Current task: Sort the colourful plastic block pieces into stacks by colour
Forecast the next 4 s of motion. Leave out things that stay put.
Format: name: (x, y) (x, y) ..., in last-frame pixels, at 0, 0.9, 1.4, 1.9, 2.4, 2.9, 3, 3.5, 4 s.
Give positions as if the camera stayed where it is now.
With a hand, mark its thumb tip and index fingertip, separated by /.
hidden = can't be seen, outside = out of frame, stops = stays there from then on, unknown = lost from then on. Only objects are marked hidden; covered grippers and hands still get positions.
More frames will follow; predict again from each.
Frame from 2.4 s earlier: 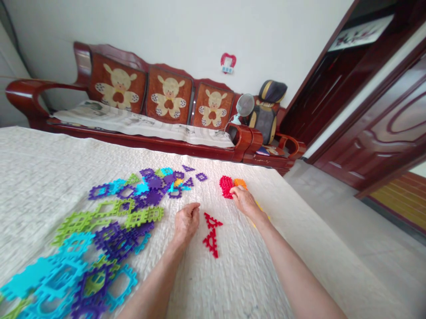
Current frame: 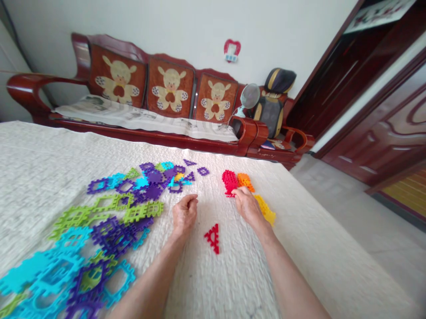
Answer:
red triangle piece: (213, 237) (213, 237) (212, 235) (223, 211) (230, 197) (232, 194) (232, 194) (231, 194) (239, 196)
right hand: (237, 195)/(230, 194) (237, 193)/(234, 190) (213, 247)/(212, 230) (224, 212)/(220, 215) (236, 197)/(231, 196) (240, 193)/(235, 186) (238, 194)/(235, 188) (233, 194)/(231, 189) (218, 197)/(217, 199)

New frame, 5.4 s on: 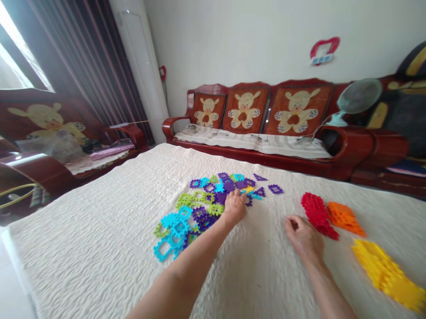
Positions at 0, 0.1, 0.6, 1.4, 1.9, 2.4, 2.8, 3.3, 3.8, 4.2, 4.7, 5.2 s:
purple solid piece: (229, 186) (229, 186) (229, 186) (229, 186) (229, 186) (229, 186) (229, 186) (229, 186) (225, 182) (230, 195) stops
left hand: (242, 203)/(246, 198) (241, 205)/(244, 202) (237, 211)/(244, 206) (232, 212)/(231, 207) (231, 212)/(229, 202) (225, 198)/(224, 200) (224, 193)/(221, 188) (215, 188)/(215, 188) (215, 185)/(216, 179) (221, 194)/(222, 183) (225, 187)/(221, 182) (215, 179)/(214, 174)

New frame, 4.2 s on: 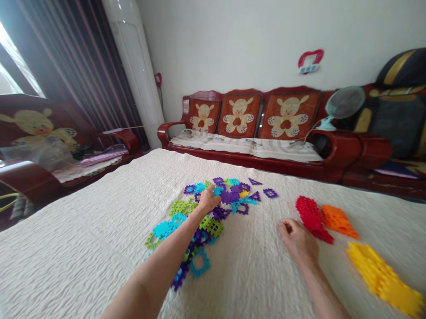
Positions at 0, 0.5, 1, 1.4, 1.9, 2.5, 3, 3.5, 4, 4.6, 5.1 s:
green triangle piece: (208, 183) (208, 183) (207, 183) (206, 183) (205, 183) hidden hidden (208, 182) (195, 191) (185, 204) (181, 201)
left hand: (216, 199)/(217, 188) (220, 192)/(216, 187) (211, 184)/(209, 179) (207, 185)/(208, 183) (202, 184)/(206, 181) (210, 197)/(209, 191) (211, 187)/(208, 189) (207, 187)/(209, 182) (195, 190)/(196, 191) (183, 205)/(186, 204) (181, 207)/(186, 199)
right hand: (284, 224)/(282, 224) (283, 223)/(282, 224) (283, 224)/(282, 224) (283, 224)/(282, 225) (283, 224)/(282, 224) (284, 224)/(282, 224) (283, 224)/(282, 224) (283, 224)/(282, 224) (284, 223)/(284, 224) (283, 253)/(283, 245) (284, 260)/(283, 251)

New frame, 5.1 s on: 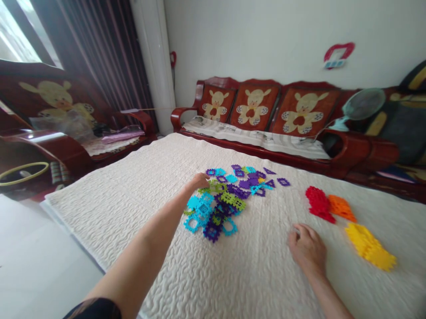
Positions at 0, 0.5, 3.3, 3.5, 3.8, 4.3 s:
green triangle piece: (208, 181) (203, 173) hidden hidden hidden hidden
right hand: (296, 231)/(295, 225) (296, 231)/(295, 226) (296, 232)/(293, 227) (297, 233)/(293, 227) (306, 234)/(305, 225) (304, 234)/(301, 226)

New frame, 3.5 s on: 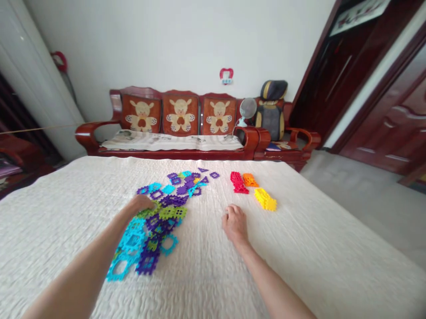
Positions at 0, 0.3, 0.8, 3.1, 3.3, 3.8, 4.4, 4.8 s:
green square frame piece: hidden hidden (152, 215) (146, 212) (142, 198) (198, 200) (196, 207) (196, 207)

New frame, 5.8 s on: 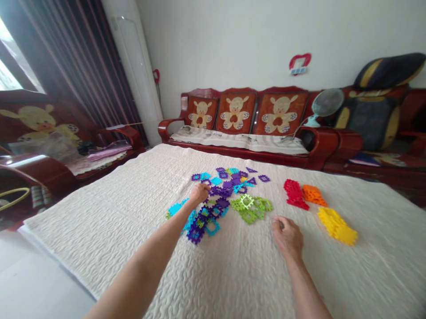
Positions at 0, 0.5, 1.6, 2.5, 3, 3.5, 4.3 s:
light blue solid piece: (176, 210) (176, 210) (176, 210) (193, 193) (190, 193) stops
green notched frame piece: (170, 216) (170, 216) (170, 216) (192, 204) (197, 207) (205, 202) (249, 198)
left hand: (204, 192)/(210, 190) (251, 215)/(248, 199) (216, 215)/(212, 199) (189, 198)/(190, 191) (193, 200)/(193, 193) unknown
right hand: (277, 222)/(274, 219) (277, 222)/(273, 219) (274, 221)/(271, 214) (210, 210)/(206, 206) (200, 210)/(199, 204) (208, 201)/(206, 197) (227, 209)/(220, 202)

